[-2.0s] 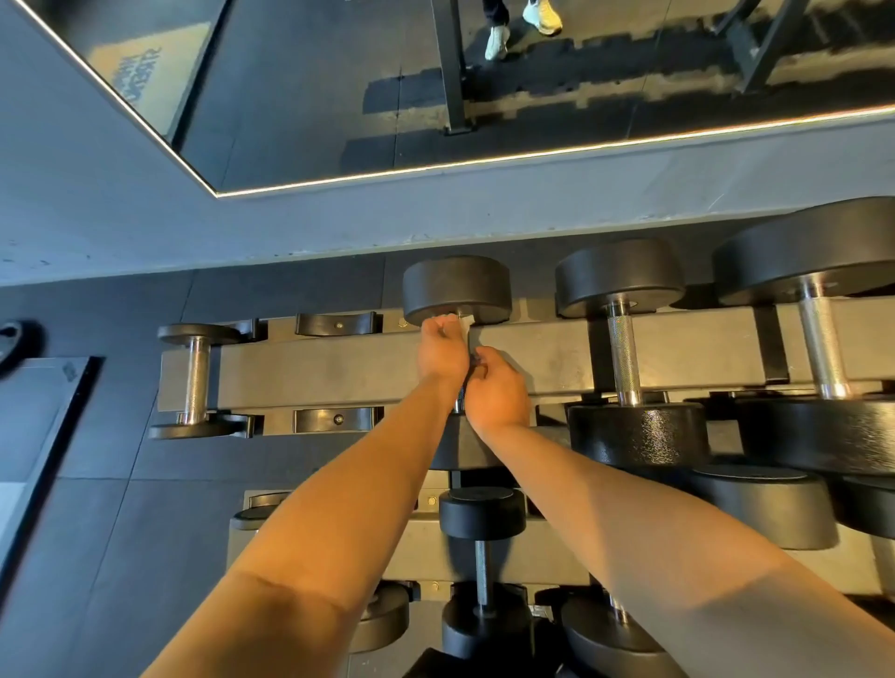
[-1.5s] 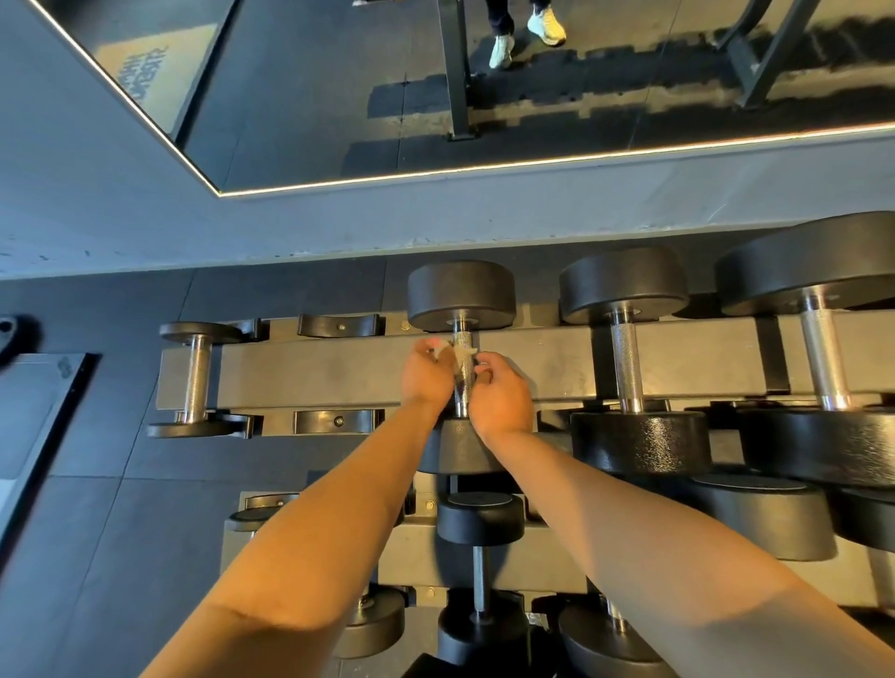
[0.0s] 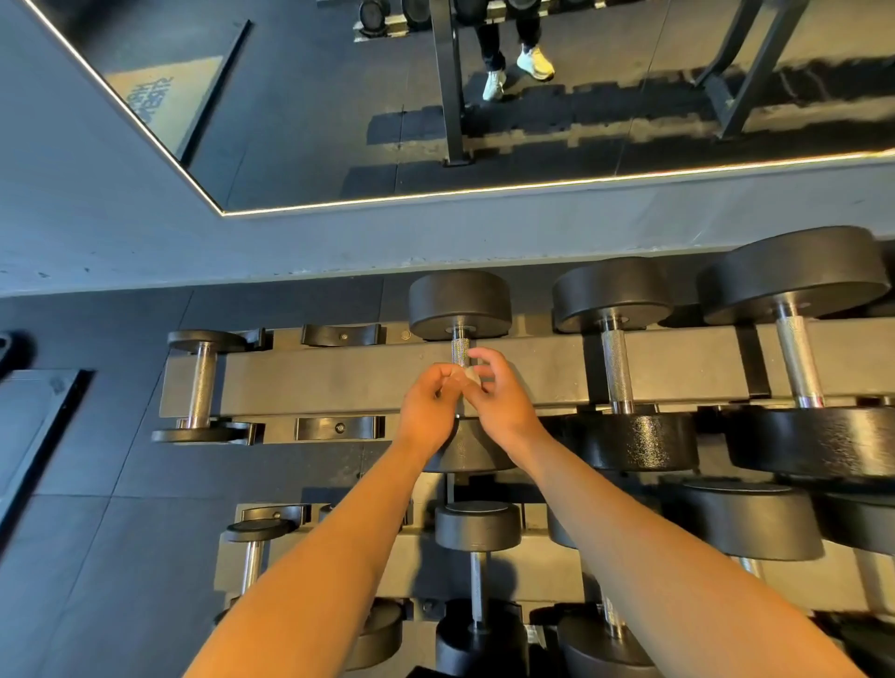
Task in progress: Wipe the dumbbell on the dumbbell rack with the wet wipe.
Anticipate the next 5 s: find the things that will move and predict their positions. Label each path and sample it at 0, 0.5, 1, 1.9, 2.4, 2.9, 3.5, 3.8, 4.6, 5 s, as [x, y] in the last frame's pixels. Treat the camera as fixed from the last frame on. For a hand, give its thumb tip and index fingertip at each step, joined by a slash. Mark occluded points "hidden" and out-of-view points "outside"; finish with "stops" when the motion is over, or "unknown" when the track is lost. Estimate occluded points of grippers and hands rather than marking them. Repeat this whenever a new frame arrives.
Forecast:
white wet wipe: [466, 376] [454, 343] [454, 337] [455, 334] [460, 337] [464, 364] [461, 354] [466, 374] [465, 396] [462, 384]
left hand: [454, 377]/[465, 375] [445, 370]/[446, 350] [446, 376]/[448, 347] [446, 373]/[447, 348] [443, 374]/[444, 348] [442, 376]/[449, 350] [442, 376]/[449, 350] [443, 374]/[448, 351] [437, 369]/[446, 352] [433, 369]/[445, 360]
right hand: [461, 375]/[465, 353] [468, 337]/[465, 327] [470, 330]/[469, 329] [453, 328]/[465, 327] [452, 329]/[466, 332] [461, 355]/[480, 354] [458, 351]/[464, 355] [465, 366]/[470, 369] [459, 410]/[468, 405] [462, 385]/[466, 383]

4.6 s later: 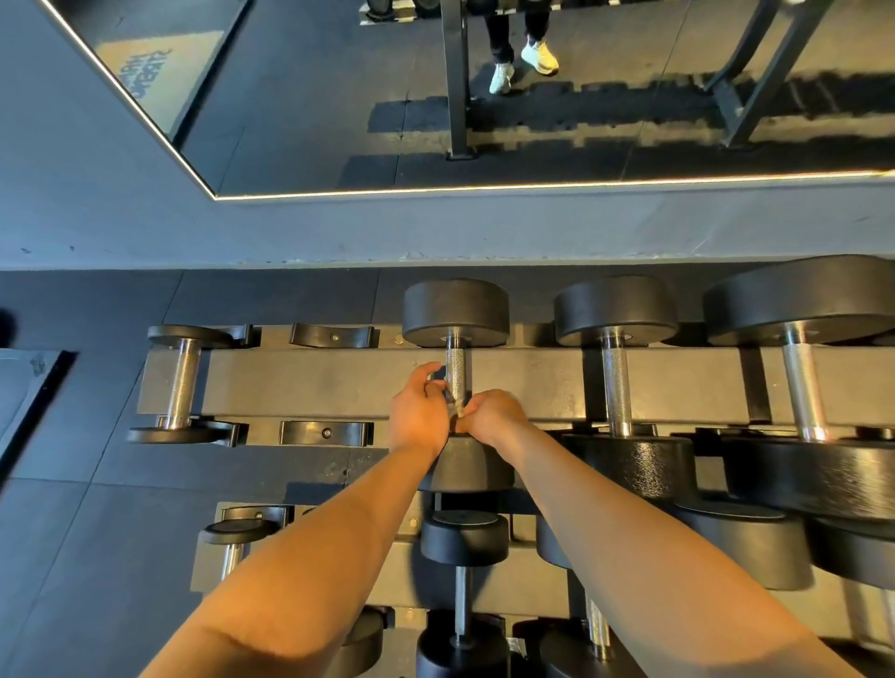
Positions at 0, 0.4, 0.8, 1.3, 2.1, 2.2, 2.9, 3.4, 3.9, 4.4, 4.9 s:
white wet wipe: [459, 408] [456, 398] [451, 352] [452, 356] [450, 416] [457, 411] [452, 405] [442, 368] [439, 356] [435, 343] [414, 366]
left hand: [431, 381]/[441, 363] [427, 380]/[440, 371] [439, 360]/[451, 346] [453, 355]/[455, 355] [445, 420]/[434, 431] [448, 419]/[433, 432] [462, 412]/[445, 410] [446, 381]/[466, 383] [439, 415]/[444, 420] [448, 354]/[453, 374] [430, 385]/[433, 395]
right hand: [452, 423]/[461, 418] [456, 399]/[461, 398] [463, 387]/[458, 364] [471, 386]/[466, 370] [478, 395]/[468, 376] [487, 397]/[473, 382] [482, 399]/[480, 377] [479, 390]/[478, 375] stops

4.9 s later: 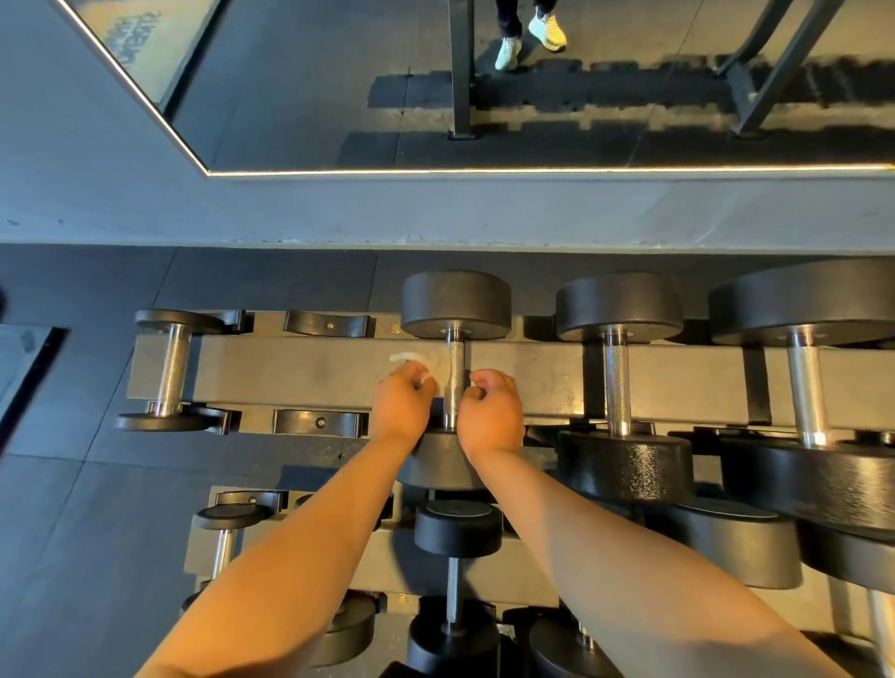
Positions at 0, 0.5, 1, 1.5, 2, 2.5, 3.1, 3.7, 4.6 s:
white wet wipe: [411, 359] [452, 333] [442, 382] [519, 520] outside outside [594, 589] [588, 619] [581, 633]
left hand: [427, 379]/[430, 390] [454, 343]/[460, 359] [448, 396]/[461, 410] [528, 540]/[526, 543] outside outside [584, 573]/[587, 564] [580, 619]/[591, 620] [573, 643]/[569, 647]
right hand: [477, 386]/[474, 373] [484, 386]/[476, 374] [474, 404]/[460, 390] [534, 536]/[529, 526] outside/[603, 677] outside [610, 612]/[603, 594] [620, 642]/[612, 617] [619, 646]/[613, 624]

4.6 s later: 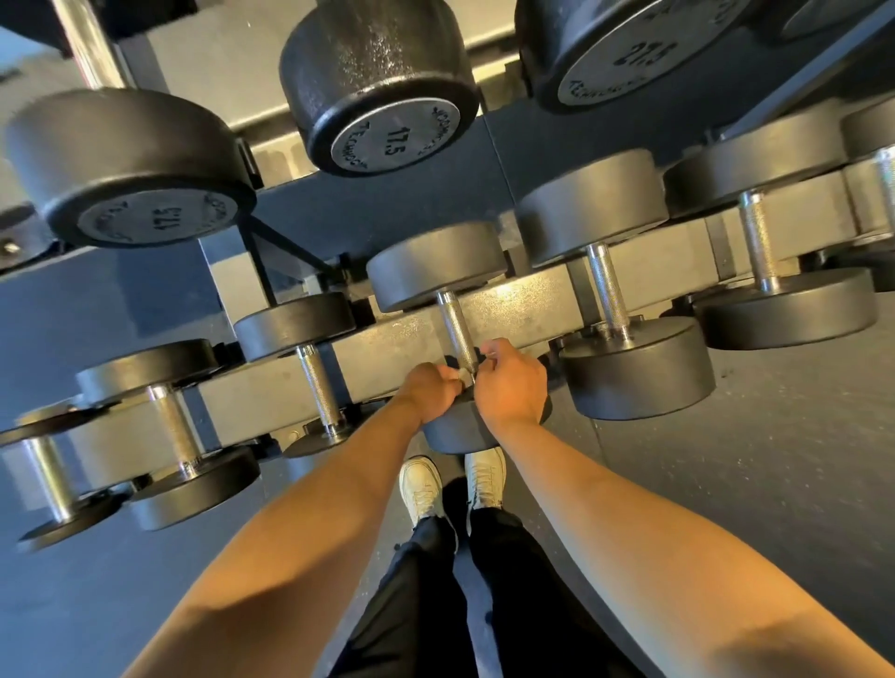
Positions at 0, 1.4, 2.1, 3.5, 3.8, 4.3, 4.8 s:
white wet wipe: [463, 376] [470, 331] [477, 351] hidden hidden hidden [452, 353]
left hand: [455, 386]/[456, 394] [444, 361]/[442, 332] [440, 360]/[445, 333] [441, 362]/[449, 353] [434, 335]/[442, 326] [447, 315]/[457, 299] [455, 353]/[461, 365]
right hand: [491, 361]/[484, 347] [478, 340]/[476, 332] [485, 360]/[485, 361] [457, 363]/[457, 377] [453, 353]/[457, 337] [469, 345]/[469, 339] [465, 345]/[464, 348]

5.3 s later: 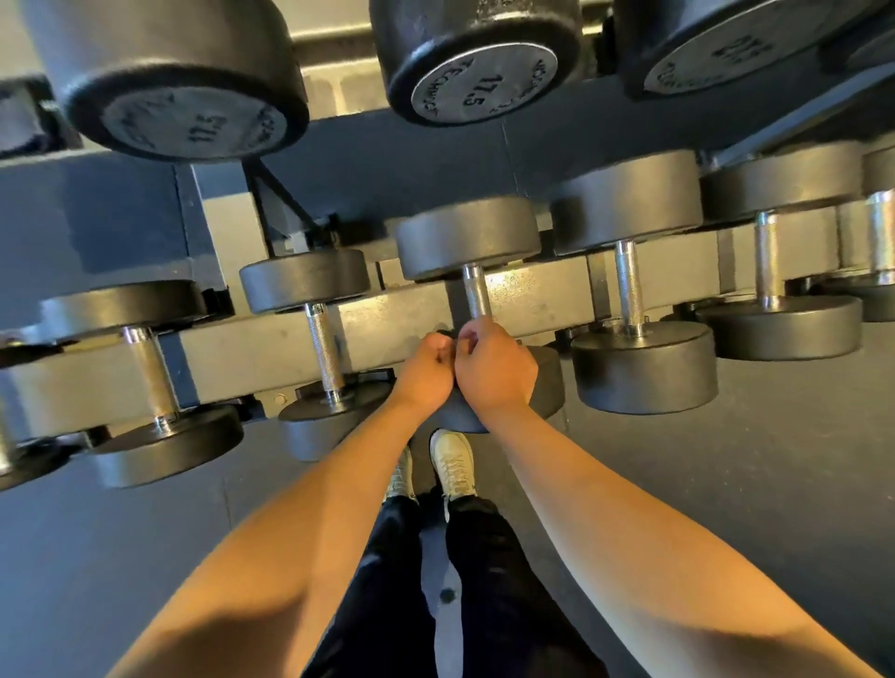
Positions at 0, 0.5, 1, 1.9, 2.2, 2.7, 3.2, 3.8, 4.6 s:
white wet wipe: [397, 330] [313, 330] [327, 370] [320, 373] [319, 343] [328, 380] [330, 329] [314, 342] [327, 323]
left hand: [454, 349]/[453, 363] [308, 340]/[304, 324] [323, 374]/[317, 368] [319, 373]/[317, 366] [316, 340]/[311, 331] [321, 387]/[324, 386] [301, 362]/[304, 342] [305, 377]/[311, 358] [300, 379]/[307, 356]
right hand: [463, 334]/[462, 334] [347, 342]/[336, 331] [330, 358]/[317, 342] [341, 348]/[329, 353] [341, 345]/[326, 357] [340, 356]/[333, 350] [340, 332]/[335, 322] [315, 346]/[318, 339] [337, 316]/[324, 313]

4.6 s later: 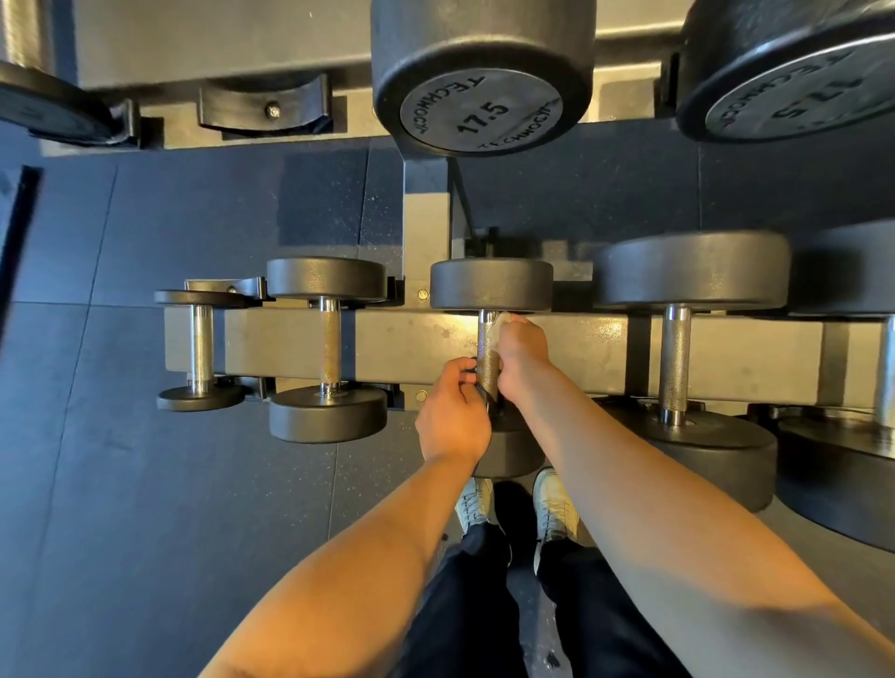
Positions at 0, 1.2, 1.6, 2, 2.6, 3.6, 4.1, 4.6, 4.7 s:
white wet wipe: [495, 333] [489, 396] [501, 394] [492, 317] [501, 324] [476, 381] [473, 350] hidden hidden
left hand: [460, 383]/[471, 361] [453, 382]/[466, 362] [454, 383]/[466, 362] [454, 383]/[466, 363] [454, 383]/[467, 362] [483, 373]/[479, 369] [469, 347]/[481, 338] [463, 396]/[477, 407] [464, 396]/[475, 406]
right hand: [508, 328]/[493, 322] [469, 404]/[485, 405] [489, 405]/[502, 407] [469, 315]/[487, 318] [487, 323]/[491, 326] [480, 404]/[481, 404] [513, 396]/[502, 360] [516, 392]/[502, 370] [517, 393]/[500, 374]

